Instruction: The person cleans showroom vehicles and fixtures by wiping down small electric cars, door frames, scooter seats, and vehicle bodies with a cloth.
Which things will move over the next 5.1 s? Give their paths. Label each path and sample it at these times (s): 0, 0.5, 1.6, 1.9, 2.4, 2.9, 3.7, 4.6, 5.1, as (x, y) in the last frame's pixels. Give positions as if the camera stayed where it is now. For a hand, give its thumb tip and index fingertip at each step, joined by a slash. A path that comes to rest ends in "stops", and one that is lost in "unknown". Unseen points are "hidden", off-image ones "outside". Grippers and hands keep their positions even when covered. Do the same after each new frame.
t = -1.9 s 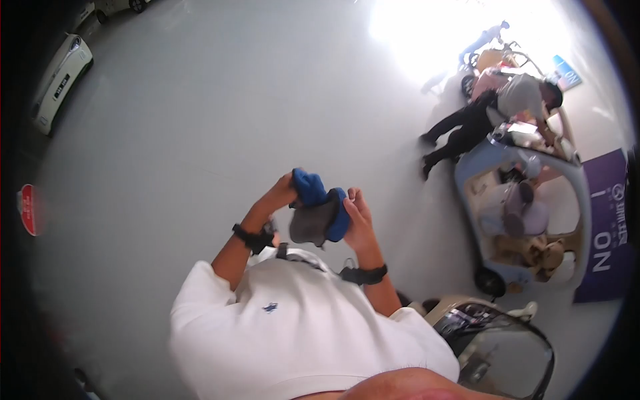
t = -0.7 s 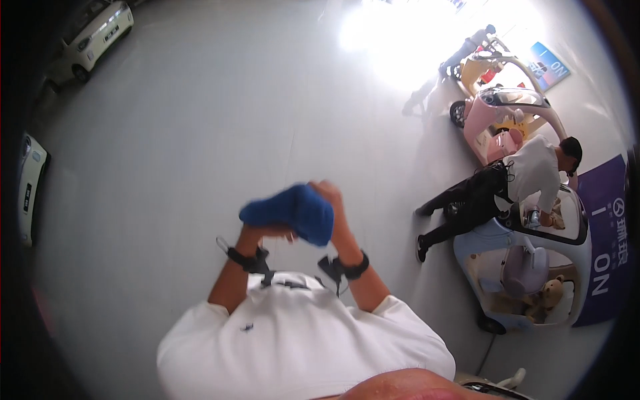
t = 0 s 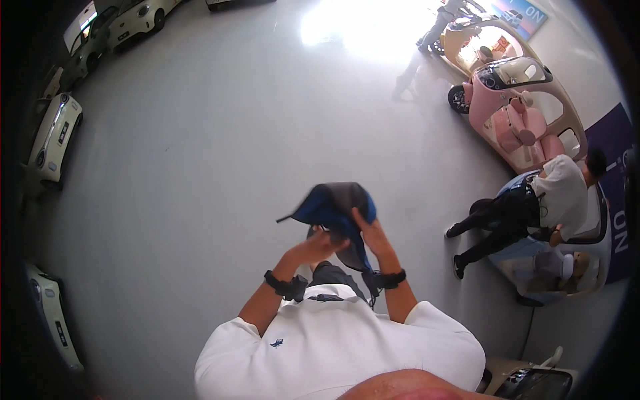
blue and grey cleaning cloth: (336, 212) (273, 148) (330, 61) (321, 43) (346, 21) (362, 28) (393, 25) (425, 32) (439, 43)
left hand: (338, 248)/(339, 241) (269, 139)/(282, 141) (320, 69)/(325, 65) (318, 54)/(322, 52) (346, 13)/(348, 11) (356, 15)/(360, 24) (390, 24)/(390, 29) (428, 28)/(427, 29) (437, 38)/(439, 40)
right hand: (356, 209)/(351, 203) (293, 144)/(292, 137) (337, 59)/(339, 56) (326, 43)/(324, 37) (333, 31)/(332, 36) (367, 35)/(366, 37) (389, 25)/(392, 23) (426, 37)/(424, 43) (442, 46)/(441, 52)

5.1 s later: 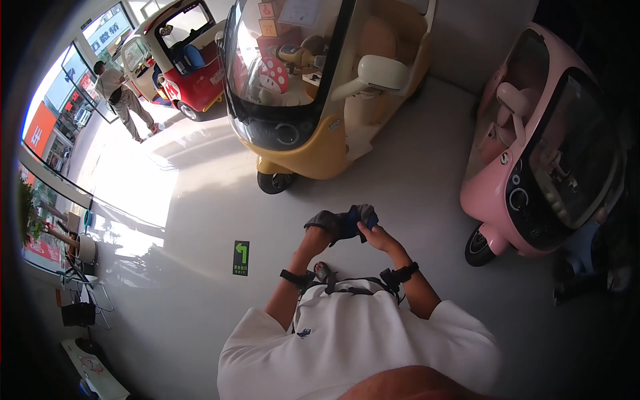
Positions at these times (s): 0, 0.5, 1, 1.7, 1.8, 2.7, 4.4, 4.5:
blue and grey cleaning cloth: (344, 222) (326, 158) (308, 82) (307, 158) (299, 143) (338, 77) (310, 108) (309, 108)
left hand: (334, 229)/(338, 222) (318, 171)/(325, 157) (302, 90)/(291, 80) (309, 170)/(302, 154) (299, 155)/(291, 147) (340, 85)/(324, 68) (303, 133)/(304, 119) (303, 130)/(304, 120)
right hand: (359, 222)/(362, 221) (335, 159)/(346, 146) (313, 82)/(322, 77) (306, 167)/(312, 155) (296, 144)/(301, 135) (361, 81)/(361, 80) (307, 115)/(313, 105) (306, 114)/(313, 106)

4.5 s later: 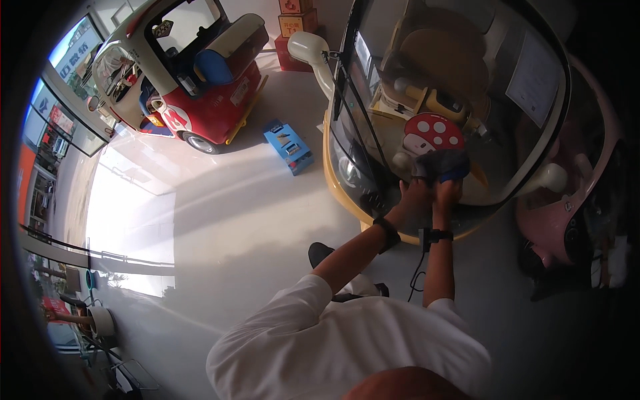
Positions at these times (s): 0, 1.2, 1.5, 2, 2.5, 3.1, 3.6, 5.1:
blue and grey cleaning cloth: (441, 166) (420, 141) (415, 126) (413, 130) (324, 107) (242, 80) (228, 57) (160, 66)
left hand: (436, 194)/(427, 176) (387, 142)/(409, 121) (385, 134)/(403, 99) (384, 142)/(395, 101) (306, 117)/(309, 114) (235, 91)/(235, 91) (219, 65)/(218, 66) (158, 75)/(154, 73)
right hand: (442, 175)/(451, 166) (413, 163)/(431, 153) (408, 143)/(421, 136) (407, 159)/(422, 155) (322, 115)/(330, 105) (241, 88)/(239, 77) (224, 61)/(227, 58) (160, 75)/(160, 65)

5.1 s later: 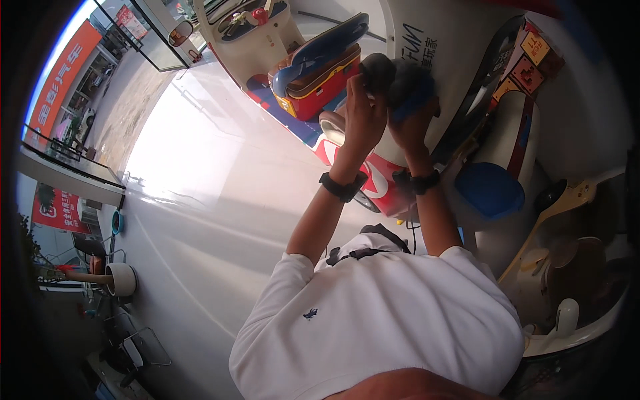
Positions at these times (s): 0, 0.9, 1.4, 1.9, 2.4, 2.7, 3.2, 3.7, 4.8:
blue and grey cleaning cloth: (398, 83) (415, 131) (406, 143) (324, 80) (355, 60) (361, 55) (318, 84) (206, 57) (195, 38)
left hand: (382, 98)/(372, 84) (401, 135)/(408, 128) (392, 145)/(397, 143) (319, 87)/(315, 77) (348, 76)/(348, 68) (358, 71)/(357, 67) (306, 101)/(309, 102) (203, 71)/(206, 68) (193, 48)/(200, 49)
right hand: (387, 101)/(400, 81) (398, 121)/(412, 118) (395, 144)/(412, 137) (318, 95)/(324, 83) (361, 72)/(364, 68) (366, 58)/(369, 57) (314, 89)/(319, 86) (208, 59)/(208, 51) (182, 47)/(189, 37)

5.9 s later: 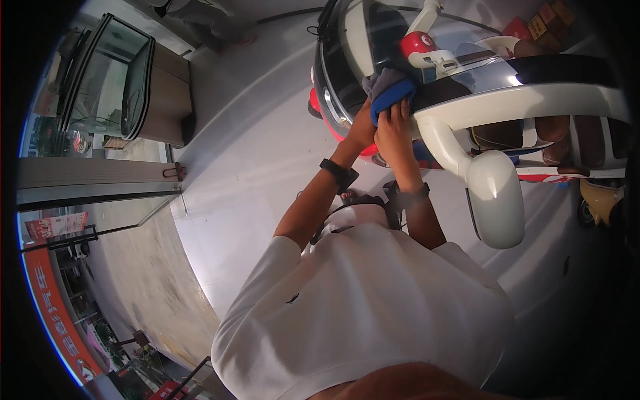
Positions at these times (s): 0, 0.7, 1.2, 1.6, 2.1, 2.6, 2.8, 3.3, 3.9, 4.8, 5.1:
blue and grey cleaning cloth: (390, 92) (402, 81) (403, 79) (394, 66) (401, 57) (357, 25) outside (269, 4) outside outside outside
left hand: (392, 123)/(393, 98) (389, 107)/(399, 88) (383, 111)/(386, 104) (371, 92)/(375, 86) (375, 77)/(381, 71) (347, 44)/(357, 25) (311, 15)/outside (268, 4)/(270, 0) outside outside outside
right hand: (380, 123)/(383, 103) (382, 100)/(395, 85) (382, 95)/(400, 79) (374, 77)/(390, 66) (383, 65)/(394, 56) (342, 34)/(355, 18) (307, 6)/outside (270, 11)/(277, 6) outside outside outside

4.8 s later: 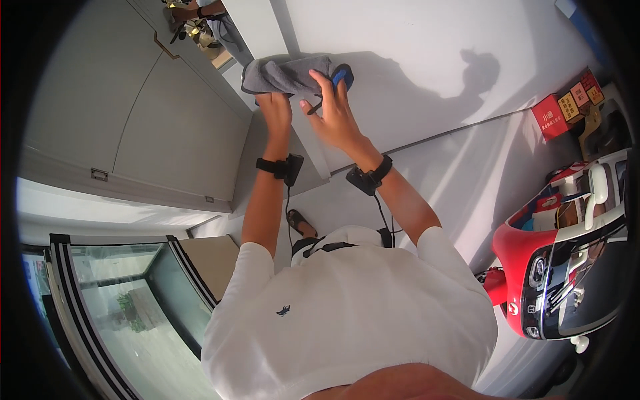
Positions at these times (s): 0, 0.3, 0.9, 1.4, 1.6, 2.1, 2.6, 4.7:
blue and grey cleaning cloth: (295, 76) (315, 40) (363, 119) (331, 100) (318, 75) (307, 97) (313, 120) (328, 131)
left hand: (276, 83)/(280, 73) (287, 60)/(274, 50) (349, 120)/(338, 90) (321, 88)/(313, 82) (306, 75)/(299, 70) (313, 79)/(312, 73) (312, 101)/(318, 95) (302, 101)/(312, 106)
right hand: (306, 102)/(316, 71) (292, 54)/(309, 23) (332, 88)/(363, 75) (342, 95)/(370, 91) (336, 96)/(360, 98) (318, 105)/(330, 119) (317, 127)/(328, 152) (361, 148)/(375, 151)

